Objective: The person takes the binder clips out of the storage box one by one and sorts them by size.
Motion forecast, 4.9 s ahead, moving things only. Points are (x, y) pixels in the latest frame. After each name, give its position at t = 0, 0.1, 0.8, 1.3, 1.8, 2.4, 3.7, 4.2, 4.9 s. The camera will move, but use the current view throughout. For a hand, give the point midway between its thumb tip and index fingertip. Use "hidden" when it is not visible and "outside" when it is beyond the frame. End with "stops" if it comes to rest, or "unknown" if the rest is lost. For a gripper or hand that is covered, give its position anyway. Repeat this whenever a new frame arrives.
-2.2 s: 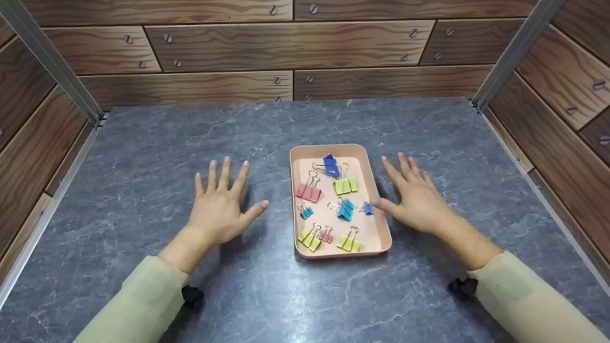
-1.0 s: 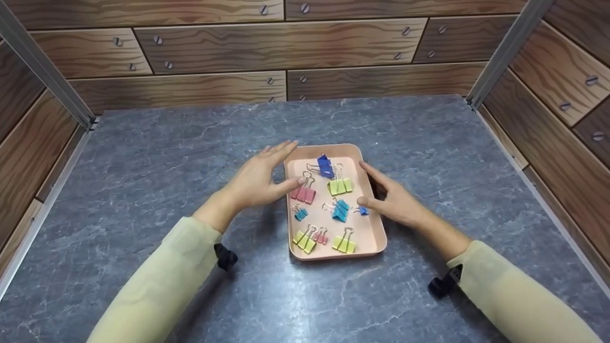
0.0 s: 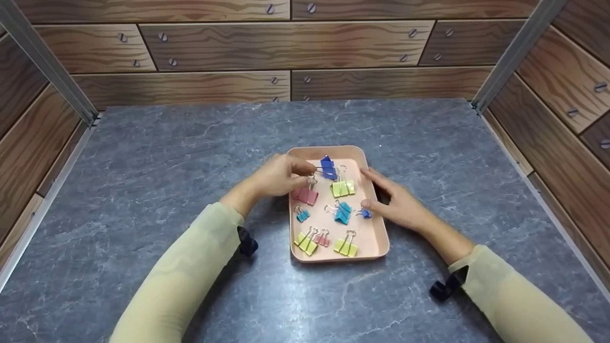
large pink binder clip: (306, 195) (305, 196) (306, 192) (305, 181) (279, 168) (260, 162) stops
left hand: (324, 182) (323, 182) (322, 179) (318, 169) (291, 154) (269, 150) (276, 153) (275, 153) (272, 150)

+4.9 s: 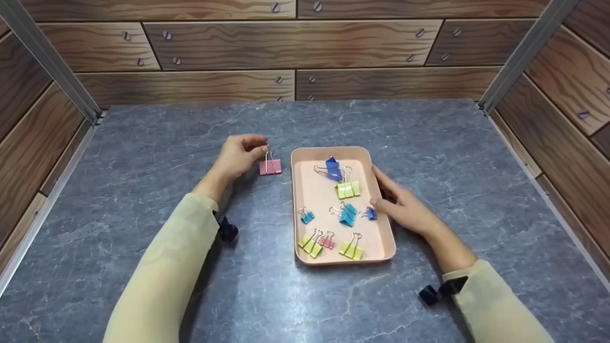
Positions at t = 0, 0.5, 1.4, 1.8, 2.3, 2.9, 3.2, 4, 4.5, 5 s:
large blue binder clip: (333, 169) (333, 169) (333, 169) (333, 169) (336, 170) (336, 169) (336, 170) (337, 169) (325, 160) (302, 140)
left hand: (277, 150) (288, 139) (326, 161) (328, 167) (329, 181) (330, 179) (330, 178) (332, 167) (331, 150) (311, 126)

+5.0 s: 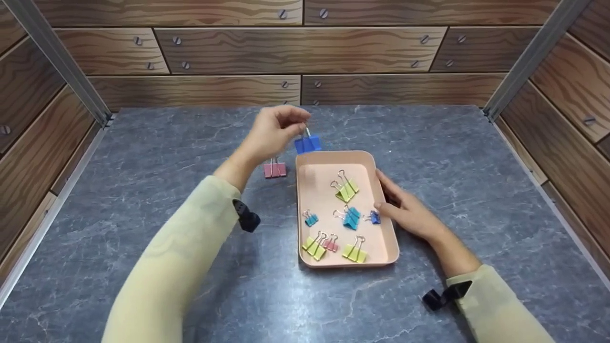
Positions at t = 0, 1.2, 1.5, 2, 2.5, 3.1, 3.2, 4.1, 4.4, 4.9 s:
large blue binder clip: (307, 144) (248, 151) (246, 155) (246, 160) (249, 166) stops
left hand: (316, 129) (261, 137) (259, 141) (258, 147) (261, 153) (260, 156) (260, 156) (262, 143) (289, 143) (331, 160)

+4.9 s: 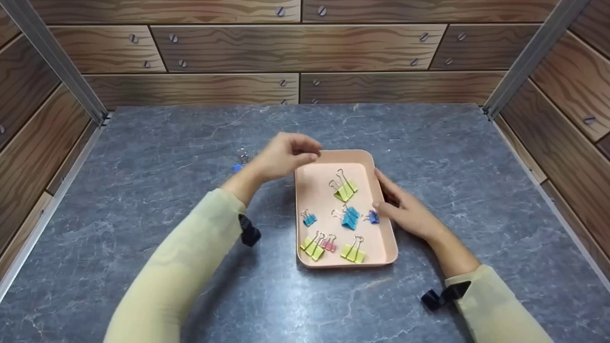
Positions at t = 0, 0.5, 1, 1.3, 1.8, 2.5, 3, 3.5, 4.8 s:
large yellow-green binder clip: (346, 191) (346, 191) (346, 191) (347, 190) (345, 190) (342, 188) (339, 180) (318, 156) (222, 147)
left hand: (329, 160) (343, 174) (348, 182) (349, 183) (349, 182) (346, 178) (342, 169) (321, 149) (228, 139)

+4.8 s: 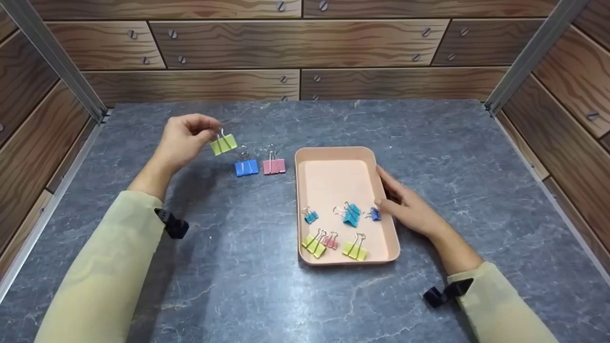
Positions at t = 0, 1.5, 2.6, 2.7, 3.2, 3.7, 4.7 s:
large yellow-green binder clip: (223, 144) (218, 169) stops
left hand: (228, 136) (227, 159) (229, 157) (228, 154) (246, 143) (298, 172) (330, 222)

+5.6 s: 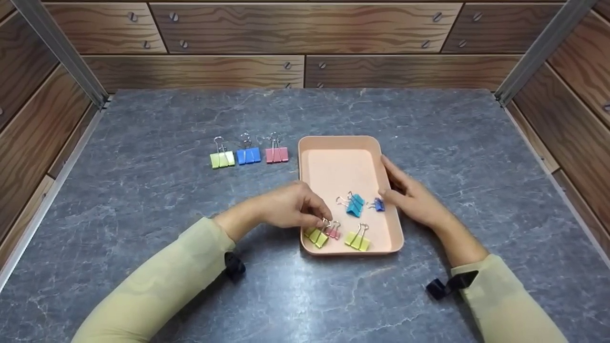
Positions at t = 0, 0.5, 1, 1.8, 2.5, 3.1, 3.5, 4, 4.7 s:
medium yellow-green binder clip: (316, 237) (319, 233) (319, 200) (280, 163) (269, 167) (274, 176) stops
left hand: (334, 227) (334, 225) (331, 191) (291, 154) (279, 158) (284, 168) (285, 171) (287, 171) (283, 167)

